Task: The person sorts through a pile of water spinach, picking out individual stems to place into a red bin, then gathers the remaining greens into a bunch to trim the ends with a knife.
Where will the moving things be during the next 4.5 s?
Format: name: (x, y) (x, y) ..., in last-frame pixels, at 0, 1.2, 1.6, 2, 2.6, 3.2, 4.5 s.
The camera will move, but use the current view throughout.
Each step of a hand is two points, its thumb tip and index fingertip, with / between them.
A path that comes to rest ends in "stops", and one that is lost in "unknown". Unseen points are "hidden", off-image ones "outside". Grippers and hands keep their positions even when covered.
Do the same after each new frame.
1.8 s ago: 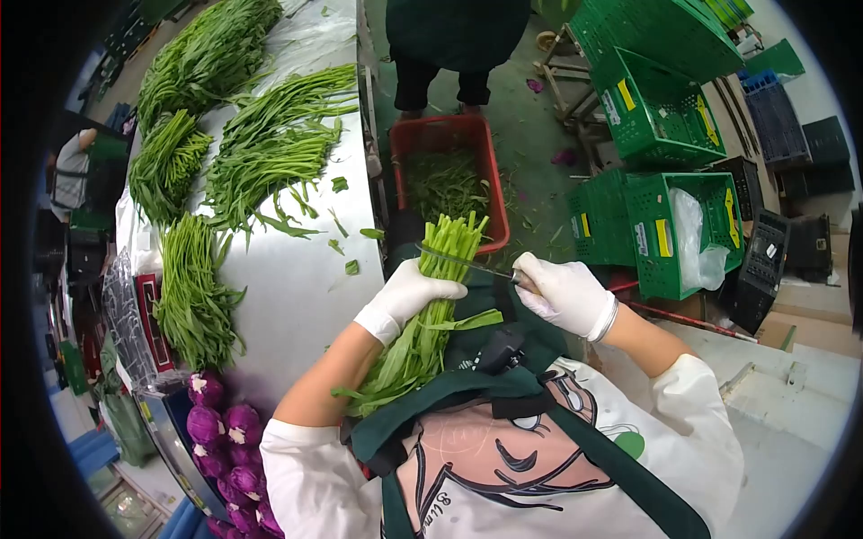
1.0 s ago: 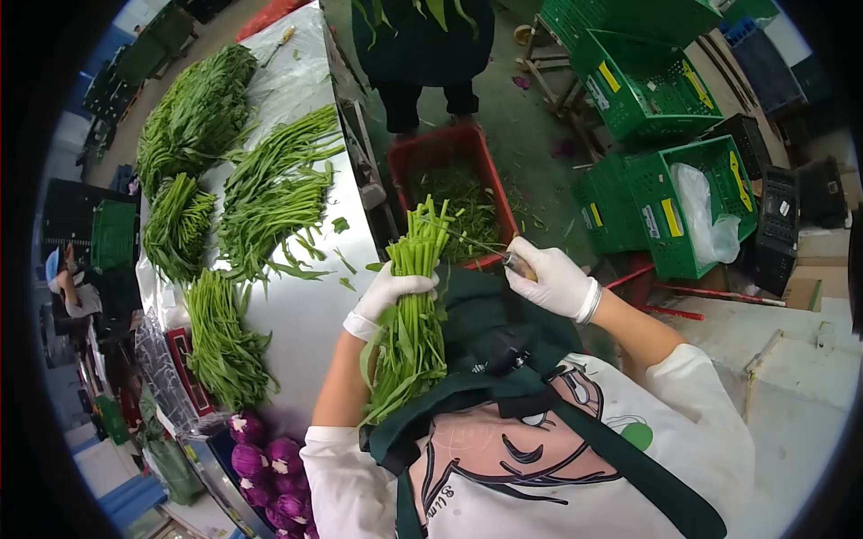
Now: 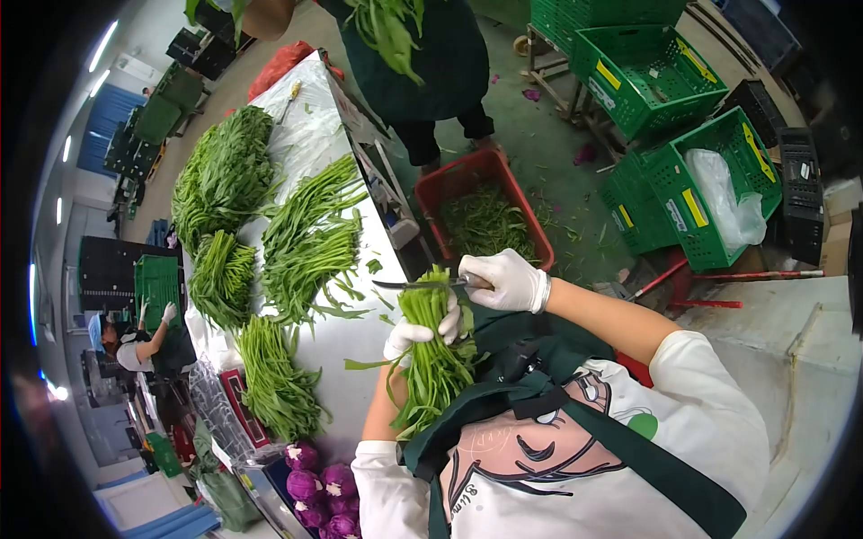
knife with curved blade: (429, 283) (452, 256) (357, 348) (362, 349) (369, 349) stops
bunch of water spinach: (433, 353) (339, 406) (302, 468) (301, 386) (440, 272) (483, 243) (478, 236)
left hand: (428, 337)/(451, 303) (313, 399)/(307, 351) (276, 470)/(246, 427) (263, 375)/(235, 342) (510, 339)/(535, 334) (534, 348)/(573, 318) (493, 293)/(489, 272)
right hand: (473, 291)/(470, 277) (481, 272)/(483, 262) (389, 342)/(380, 328) (437, 297)/(428, 292) (501, 256)/(467, 309) (515, 270)/(489, 291) (501, 315)/(484, 280)

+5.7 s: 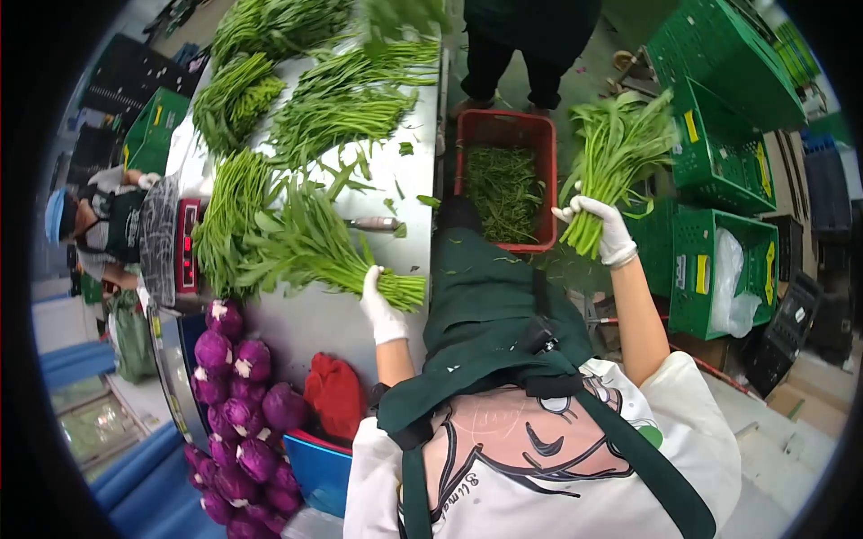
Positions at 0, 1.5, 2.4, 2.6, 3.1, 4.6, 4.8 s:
bunch of water spinach: (610, 168) (547, 160) (505, 248) (493, 239) (592, 148) (649, 176) (647, 164)
left hand: (375, 266)/(379, 267) (509, 215)/(544, 213) (538, 254)/(539, 250) (527, 259)/(531, 247) (440, 166)/(451, 157) (566, 233)/(583, 214) (575, 217)/(599, 182)
right hand: (583, 197)/(576, 188) (547, 229)/(543, 221) (560, 235)/(534, 182) (552, 226)/(530, 196) (623, 140)/(609, 117) (686, 170)/(667, 144) (685, 163)/(663, 140)

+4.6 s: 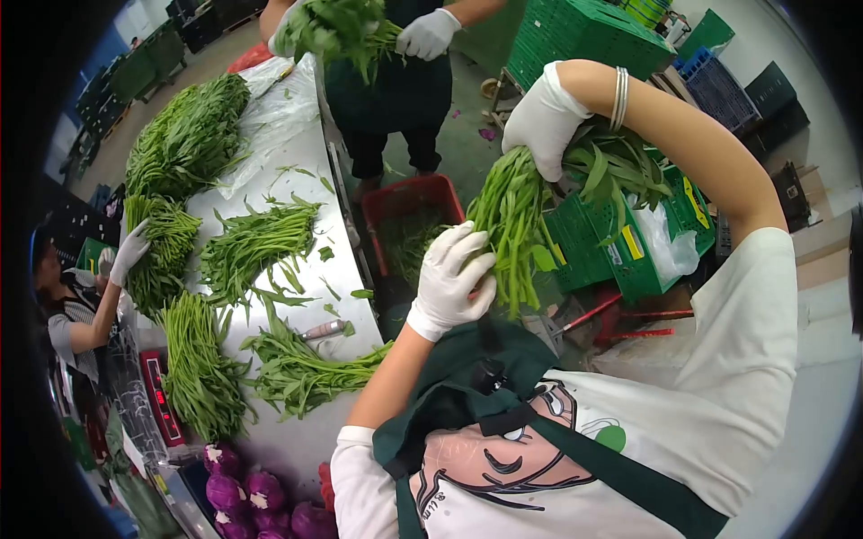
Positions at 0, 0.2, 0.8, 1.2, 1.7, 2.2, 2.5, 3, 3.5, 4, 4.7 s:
bunch of water spinach: (533, 195) (526, 187) (507, 161) (494, 180) (528, 178) (525, 202) (530, 178) (530, 205) (541, 210) (550, 246) (505, 205)
left hand: (484, 274)/(491, 253) (485, 259)/(490, 224) (463, 234)/(484, 220) (398, 245)/(408, 240) (450, 230)/(452, 231) (485, 242)/(479, 235) (447, 266)/(445, 271) (497, 223)/(489, 231) (461, 259)/(452, 262) (510, 226)/(520, 247) (446, 219)/(484, 196)
right hand: (560, 175)/(538, 160) (555, 171)/(534, 159) (567, 140)/(519, 118) (554, 174)/(518, 139) (577, 161)/(553, 136) (570, 180)/(546, 159) (584, 160)/(564, 133) (572, 188)/(546, 165) (599, 199)/(582, 172) (596, 219)/(571, 199) (568, 182)/(550, 153)

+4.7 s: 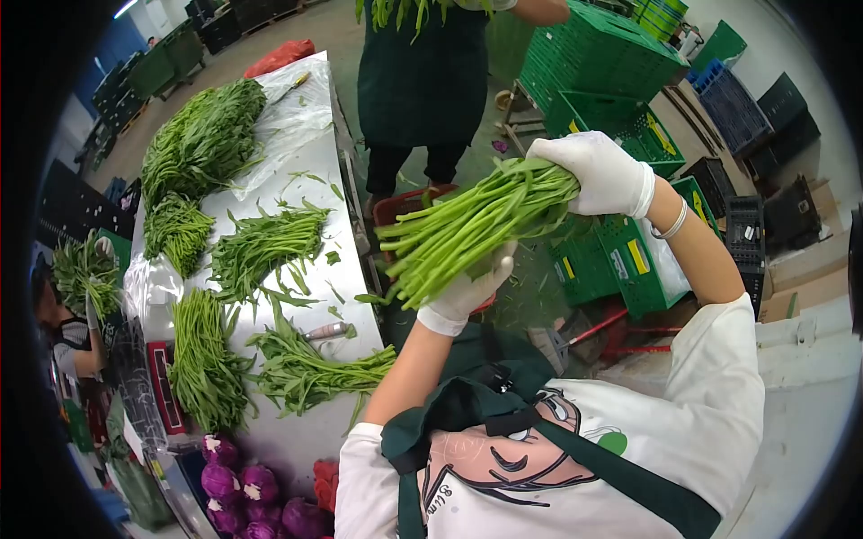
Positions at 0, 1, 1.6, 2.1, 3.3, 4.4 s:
bunch of water spinach: (496, 216) (500, 256) (499, 255) (549, 200) (535, 191) (495, 163)
left hand: (440, 228)/(478, 207) (472, 299)/(475, 274) (408, 280)/(436, 267) (410, 261)/(423, 277) (457, 268)/(480, 258) (418, 227)/(474, 193)
right hand: (559, 194)/(540, 165) (564, 224)/(547, 198) (563, 223)/(546, 199) (599, 181)/(587, 158) (592, 163)/(577, 135) (560, 144)/(543, 113)

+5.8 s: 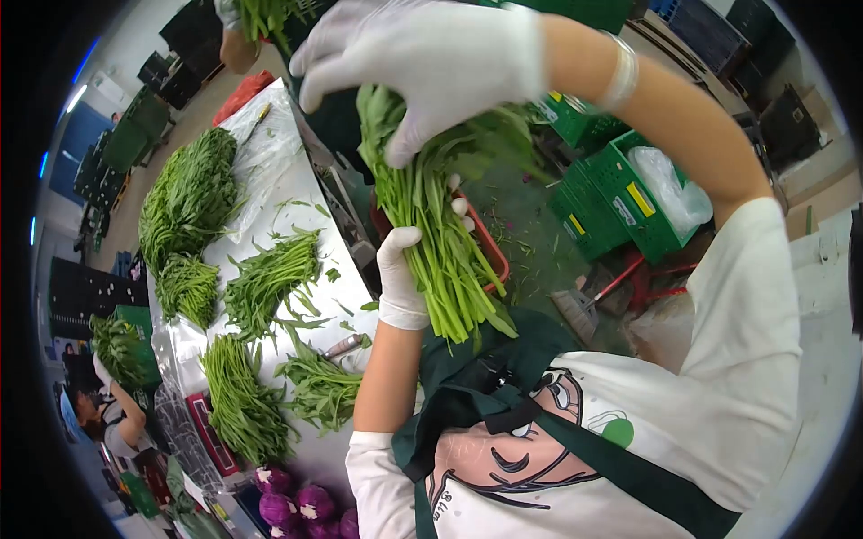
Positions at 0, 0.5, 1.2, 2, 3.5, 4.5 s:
bunch of water spinach: (429, 209) (354, 219) (384, 233) (381, 241) (356, 248) (383, 249)
left hand: (415, 234)/(452, 183) (377, 257)/(372, 210) (412, 273)/(403, 236) (417, 267)/(398, 250) (381, 263)/(369, 248) (415, 268)/(403, 249)
right hand: (398, 138)/(332, 94) (424, 295)/(433, 271) (450, 268)/(453, 258) (452, 251)/(447, 241) (427, 300)/(429, 283) (436, 278)/(432, 259)

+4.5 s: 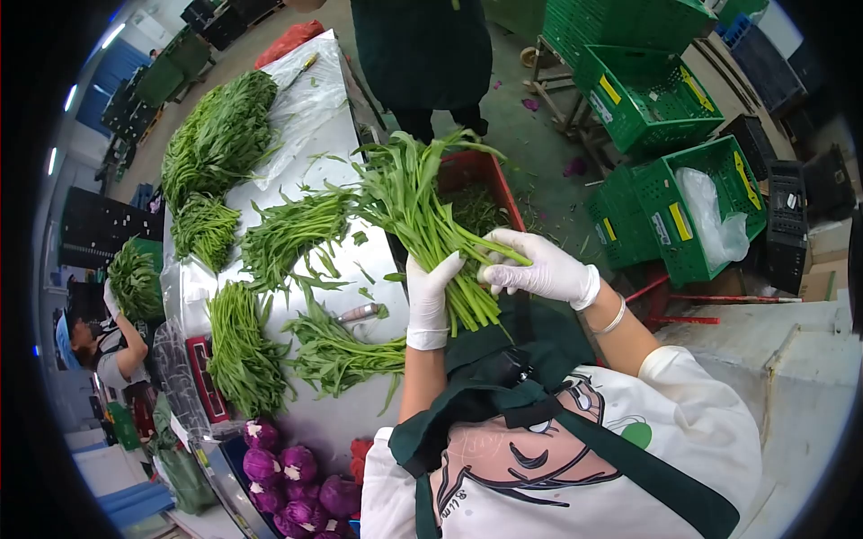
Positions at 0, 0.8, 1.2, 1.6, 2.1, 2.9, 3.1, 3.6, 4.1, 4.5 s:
bunch of water spinach: (425, 226) (392, 248) (396, 233) (409, 226) (413, 219) (364, 233) (376, 233) (470, 268) (505, 268) (493, 269)
single water spinach stem: (475, 243) (580, 108) (440, 228) (436, 208) (445, 203) (431, 244) (463, 264) (488, 219) (486, 262) (463, 249)
left hand: (457, 254)/(446, 229) (380, 280)/(397, 245) (412, 259)/(414, 230) (425, 260)/(420, 234) (436, 241)/(432, 221) (381, 243)/(387, 247) (386, 243)/(391, 244) (460, 253)/(473, 256) (485, 261)/(503, 260) (498, 280)/(521, 275)
right hand: (482, 272)/(477, 248) (654, 121)/(637, 136) (456, 237)/(454, 234) (444, 243)/(445, 238) (455, 209)/(441, 216) (496, 230)/(491, 234) (506, 214)/(496, 213) (488, 208)/(474, 207) (498, 255)/(491, 258) (518, 191)/(515, 199)

